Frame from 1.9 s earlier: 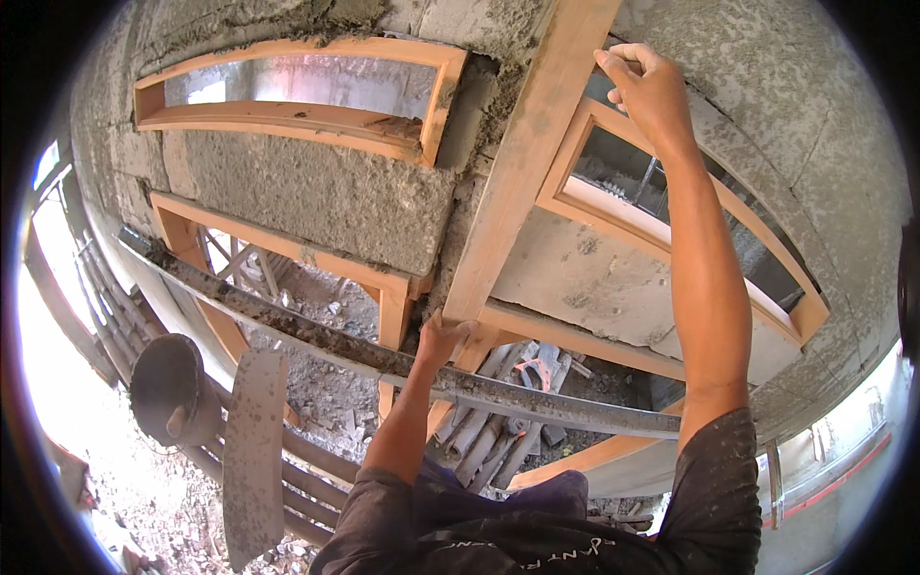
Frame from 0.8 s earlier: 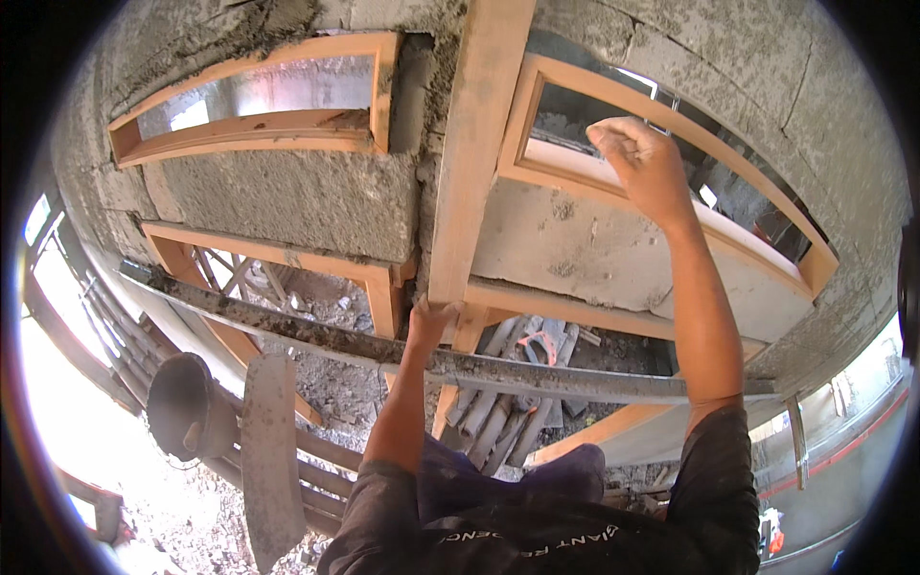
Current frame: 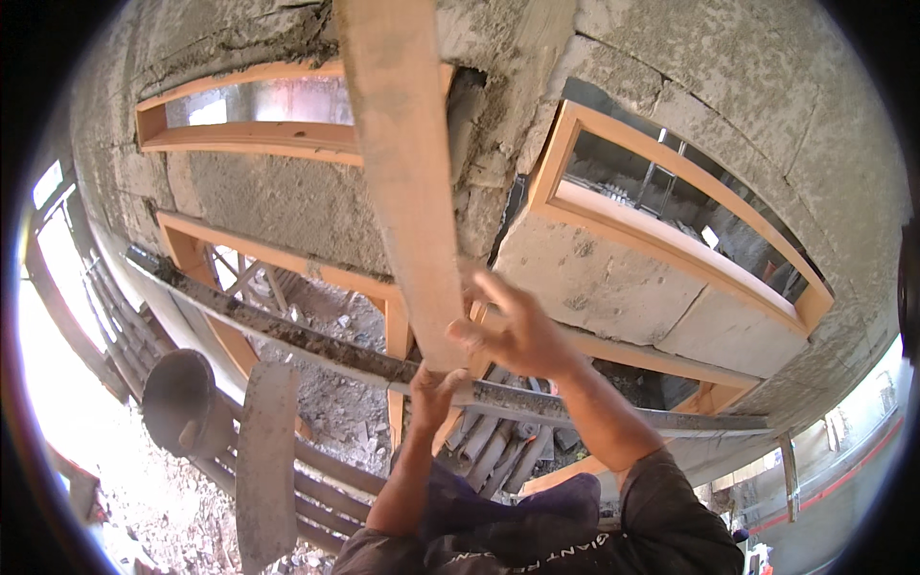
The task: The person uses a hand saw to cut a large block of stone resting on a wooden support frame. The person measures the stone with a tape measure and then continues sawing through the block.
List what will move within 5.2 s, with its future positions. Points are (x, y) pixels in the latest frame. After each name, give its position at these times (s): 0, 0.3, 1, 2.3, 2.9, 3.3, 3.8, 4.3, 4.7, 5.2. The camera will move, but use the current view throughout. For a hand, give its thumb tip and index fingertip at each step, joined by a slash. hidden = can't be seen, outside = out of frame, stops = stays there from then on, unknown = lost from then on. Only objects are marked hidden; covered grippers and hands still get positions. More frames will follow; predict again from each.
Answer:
long wooden plank: (407, 180) (386, 303) (199, 441) (208, 425) stops
left hand: (463, 371)/(454, 352) (477, 418)/(476, 409) (247, 463)/(250, 458) (188, 478)/(181, 477) (353, 393)/(347, 388) (410, 420)/(406, 422) (408, 437)/(404, 437) (446, 444)/(439, 443) (398, 464)/(388, 463) (430, 468)/(421, 462)
right hand: (455, 326)/(461, 267) (433, 375)/(423, 356) (447, 447)/(442, 441) (484, 465)/(479, 463) (547, 468)/(543, 462) (571, 474)/(567, 473) (592, 478)/(592, 477) (600, 496)/(601, 495) (507, 448)/(524, 431) (497, 446)/(512, 426)

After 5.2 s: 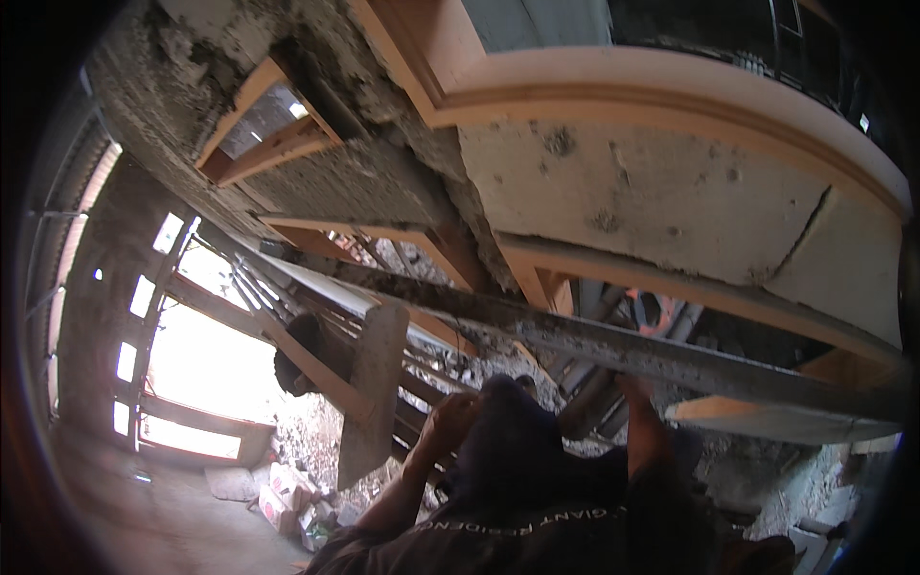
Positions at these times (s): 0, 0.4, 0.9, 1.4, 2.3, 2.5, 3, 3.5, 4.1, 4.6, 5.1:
orange and black tape measure: hidden (601, 418) (567, 353) (542, 352) (552, 324) (552, 322) (553, 319) (565, 351) (756, 431) (806, 429) (808, 402)
left hand: (479, 409)/(478, 401) (578, 405)/(574, 390) (576, 317)/(583, 308) (565, 327)/(575, 312) (566, 267)/(580, 280) (569, 263)/(586, 272) (567, 260)/(588, 271) (585, 301)/(600, 309) (800, 396)/(797, 393) (897, 376)/(893, 369) (899, 347)/(891, 340)
right hand: (611, 376)/(634, 353) (592, 442)/(622, 398) (574, 376)/(593, 319) (561, 270)/(576, 256) (517, 144)/(543, 161) (514, 134)/(538, 150) (510, 133)/(534, 150) (577, 177)/(599, 190) (795, 415)/(795, 379) (822, 403)/(813, 392) (826, 390)/(813, 384)

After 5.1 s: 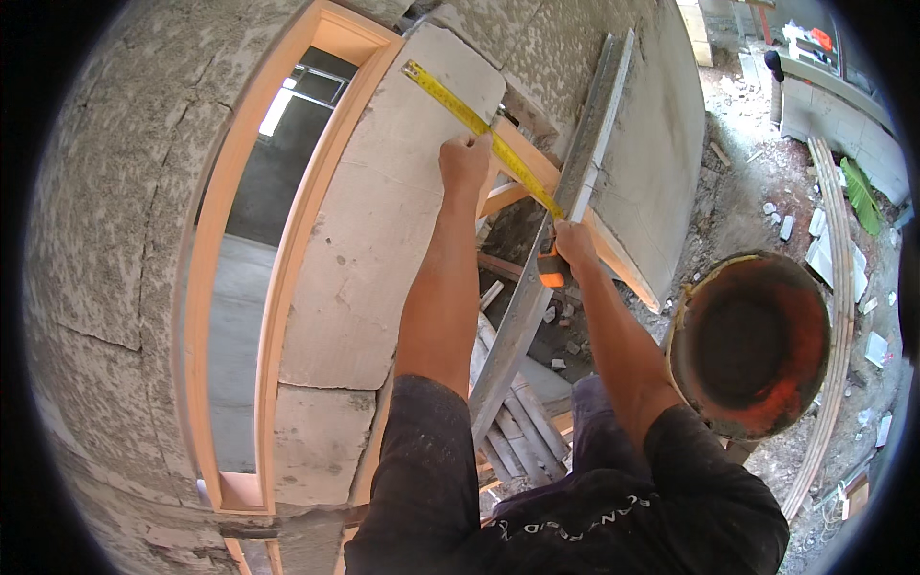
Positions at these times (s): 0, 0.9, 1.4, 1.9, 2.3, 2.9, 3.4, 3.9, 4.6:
orange and black tape measure: (551, 264) (535, 250) (537, 259) (538, 258) (538, 264) (541, 268) (553, 287) (556, 268) (547, 205)
left hand: (486, 135)/(484, 151) (465, 132)/(471, 148) (465, 129)/(468, 144) (462, 129)/(465, 145) (488, 262)/(491, 278) (494, 456)/(493, 460) (493, 475)/(496, 475) (481, 490)/(487, 489) (195, 438)/(210, 419)
right hand: (558, 221)/(554, 237) (533, 208)/(532, 220) (531, 215)/(530, 227) (532, 214)/(533, 228) (534, 214)/(535, 225) (538, 226)/(538, 227) (546, 239)/(543, 255) (553, 220)/(556, 228) (566, 160)/(561, 169)

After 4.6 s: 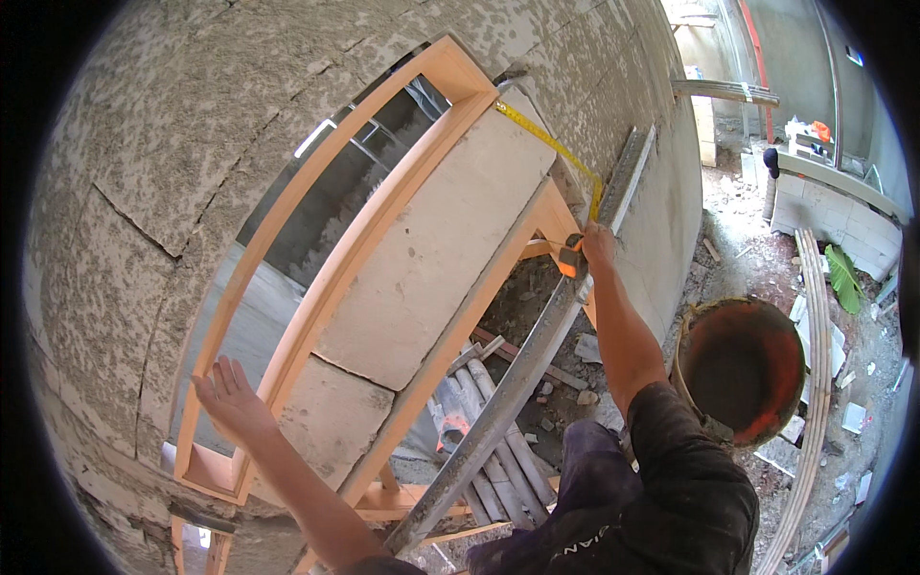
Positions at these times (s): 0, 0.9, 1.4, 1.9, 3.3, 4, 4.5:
orange and black tape measure: (571, 259) (567, 302) (571, 384) (531, 433) (497, 395) stops
narrow wooden window frame: (295, 259) (295, 265) (286, 296) (207, 443) (290, 341) (344, 484) (367, 552)
left hand: (193, 381)/(208, 374) (181, 339)/(199, 325) (189, 333)/(203, 316) (191, 355)/(207, 332) (182, 385)/(189, 345) (282, 570)/(285, 548) outside/(328, 574)
right hand: (591, 223)/(584, 232) (569, 263)/(563, 275) (573, 339)/(563, 351) (532, 392)/(530, 399) (442, 190)/(443, 164) (513, 292)/(508, 274) (452, 522)/(462, 521)

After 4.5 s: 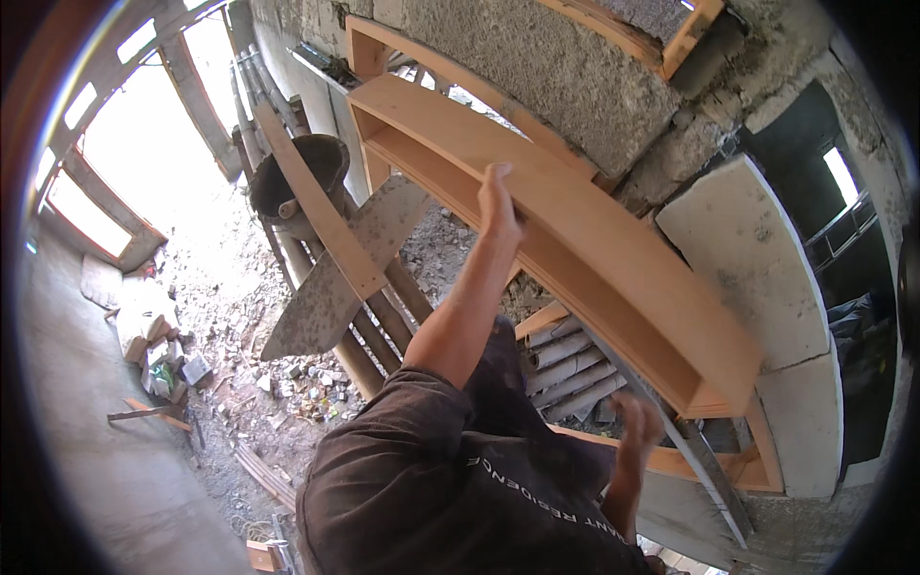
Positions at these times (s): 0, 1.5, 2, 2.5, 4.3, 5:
narrow wooden window frame: (561, 237) (521, 206) (514, 180) stops
orange-handled hand saw: (658, 333) (658, 333) (658, 333) (658, 333) (629, 321) (669, 391)
left hand: (506, 162)/(516, 161) (448, 182)/(447, 184) (459, 210)/(439, 195) (637, 327)/(641, 310) (634, 288)/(629, 291) (614, 347)/(611, 349)
right hand: (633, 403)/(622, 403) (562, 284)/(606, 259) (612, 358)/(643, 345) (602, 426)/(605, 420) (615, 449)/(621, 447) (629, 443)/(632, 437)

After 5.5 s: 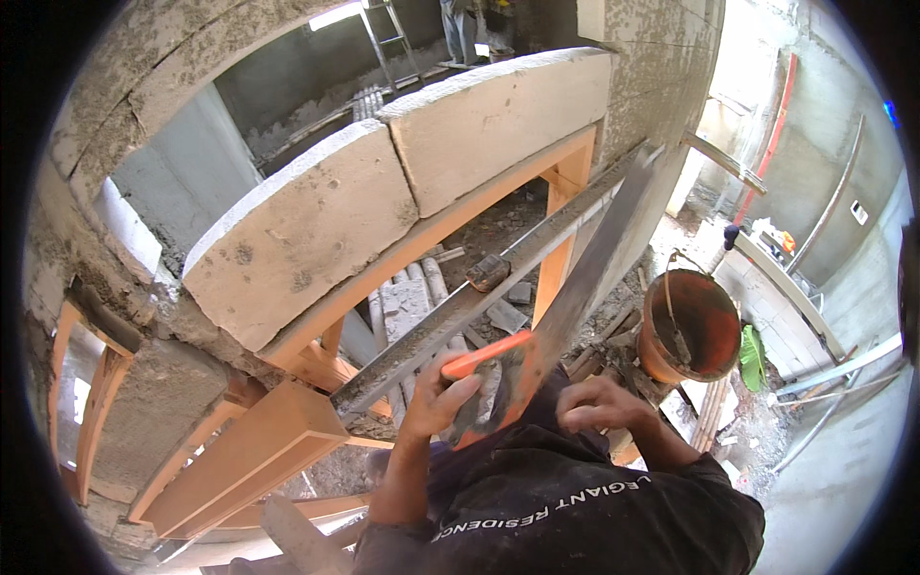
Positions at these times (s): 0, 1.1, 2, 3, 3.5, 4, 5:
orange-handled hand saw: (563, 316) (562, 117) (439, 113) (414, 118) (473, 110) (493, 127) (453, 107)
left hand: (475, 381)/(475, 361) (395, 175)/(347, 148) (363, 166)/(327, 141) (360, 167)/(327, 149) (357, 169)/(324, 150) (353, 173)/(318, 152) (363, 173)/(323, 150)
right hand: (567, 422)/(558, 420) (672, 234)/(651, 158) (542, 170)/(494, 118) (477, 163)/(460, 140) (570, 166)/(534, 119) (598, 212)/(532, 136) (514, 159)/(503, 123)

